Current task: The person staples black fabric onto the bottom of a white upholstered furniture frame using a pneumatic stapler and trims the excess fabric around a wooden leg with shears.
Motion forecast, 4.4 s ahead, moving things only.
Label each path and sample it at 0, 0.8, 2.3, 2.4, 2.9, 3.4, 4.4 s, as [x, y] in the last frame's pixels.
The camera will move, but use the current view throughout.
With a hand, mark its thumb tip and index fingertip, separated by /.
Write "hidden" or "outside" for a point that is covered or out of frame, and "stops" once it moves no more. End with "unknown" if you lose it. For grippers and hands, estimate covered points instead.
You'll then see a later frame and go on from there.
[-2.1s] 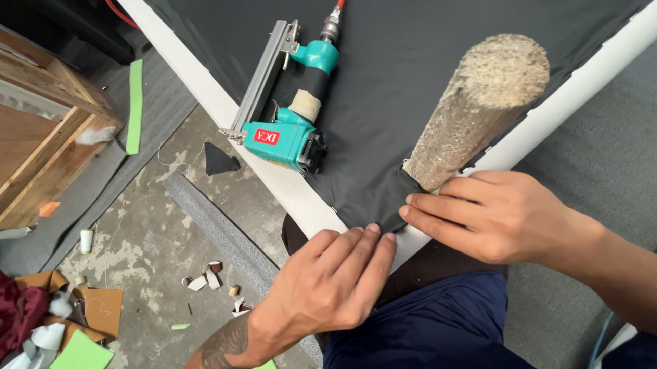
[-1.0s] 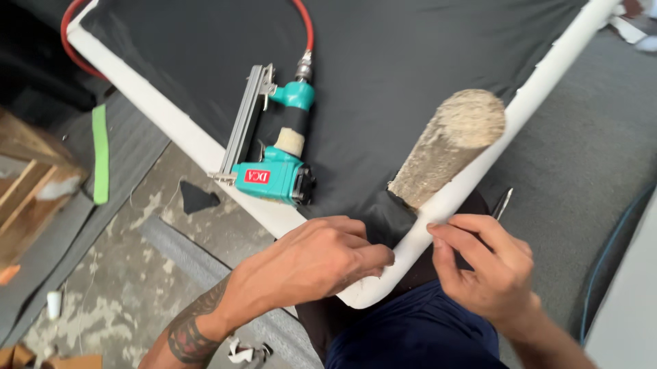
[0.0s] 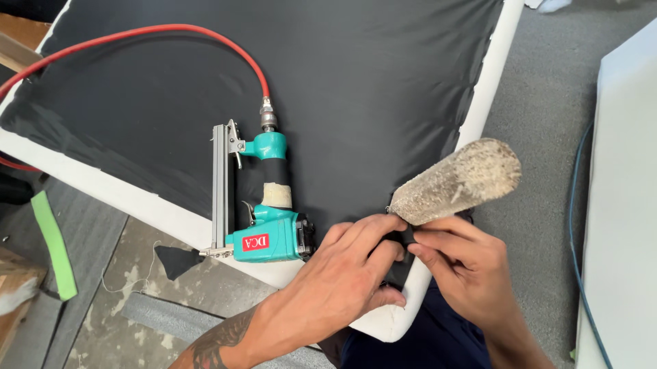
teal pneumatic stapler with red air hose: [263, 205] [263, 205] [250, 192] [269, 189] hidden outside [522, 316]
left hand: [400, 305]/[399, 255] [403, 305]/[406, 244] [406, 288]/[401, 239] [410, 293]/[403, 242] [390, 274]/[393, 223] [396, 298]/[407, 250] [400, 279]/[403, 243]
right hand: [413, 246]/[415, 232] [418, 239]/[425, 227] [243, 184]/[229, 179] [258, 177]/[249, 168] outside outside [512, 309]/[523, 284]

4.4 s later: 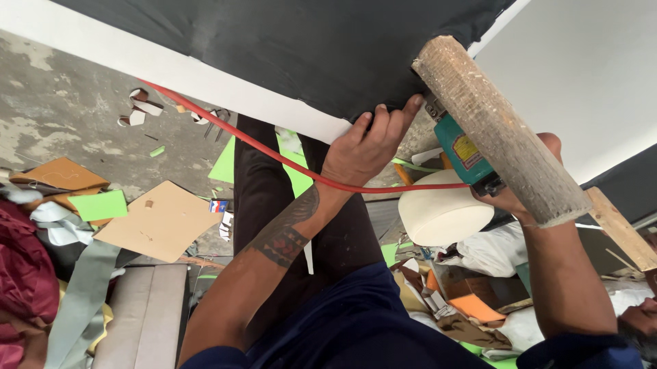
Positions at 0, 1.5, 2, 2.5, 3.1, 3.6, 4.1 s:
teal pneumatic stapler with red air hose: [462, 149] [482, 156] [460, 164] [438, 151] [445, 156] [410, 185] [407, 160]
left hand: [390, 121]/[412, 101] [380, 136]/[391, 128] [382, 135]/[393, 128] [386, 137]/[397, 126] [363, 187]/[374, 159] [300, 216]/[344, 183] [326, 139]/[367, 122]
right hand: [465, 160]/[481, 140] [457, 165]/[459, 167] [445, 183]/[453, 152] [443, 180]/[450, 147] [443, 186]/[454, 157] [397, 183]/[397, 171] [394, 157]/[403, 143]

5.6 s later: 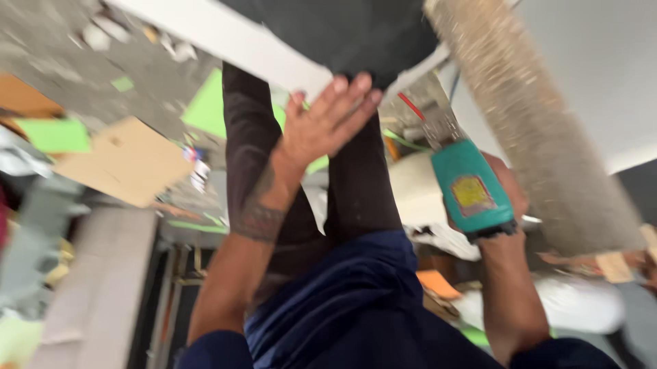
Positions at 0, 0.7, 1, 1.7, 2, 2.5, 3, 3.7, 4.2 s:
teal pneumatic stapler with red air hose: [467, 182] [435, 160] [436, 160] [460, 185] [505, 242] [323, 363] outside outside [147, 328]
left hand: [358, 101]/[379, 84] [358, 93]/[373, 92] [355, 95]/[371, 93] [361, 120]/[321, 93] [357, 116]/[256, 97] [224, 220]/[191, 196] outside outside [169, 323]/[133, 331]
right hand: [444, 176]/[466, 153] [421, 162]/[432, 137] [420, 166]/[428, 146] [429, 188]/[431, 177] [471, 240]/[471, 215] [297, 357]/[304, 347] outside outside [344, 314]/[362, 294]

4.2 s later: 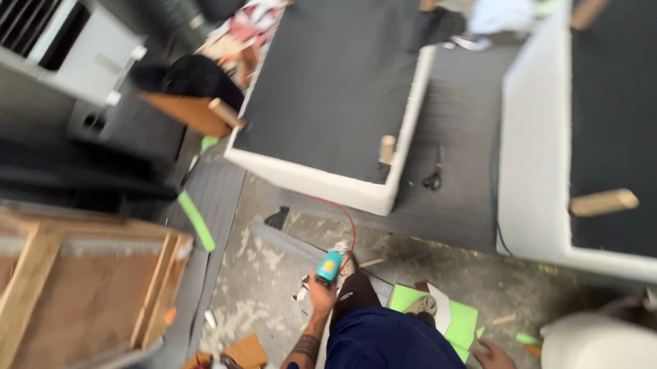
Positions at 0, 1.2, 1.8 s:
teal pneumatic stapler with red air hose: [330, 268] [98, 172] [118, 98]
left hand: [337, 272]/[325, 264] [93, 177]/[91, 168] [127, 102]/[125, 102]
right hand: [468, 331]/[476, 313] [318, 176]/[331, 176] [197, 148]/[203, 151]

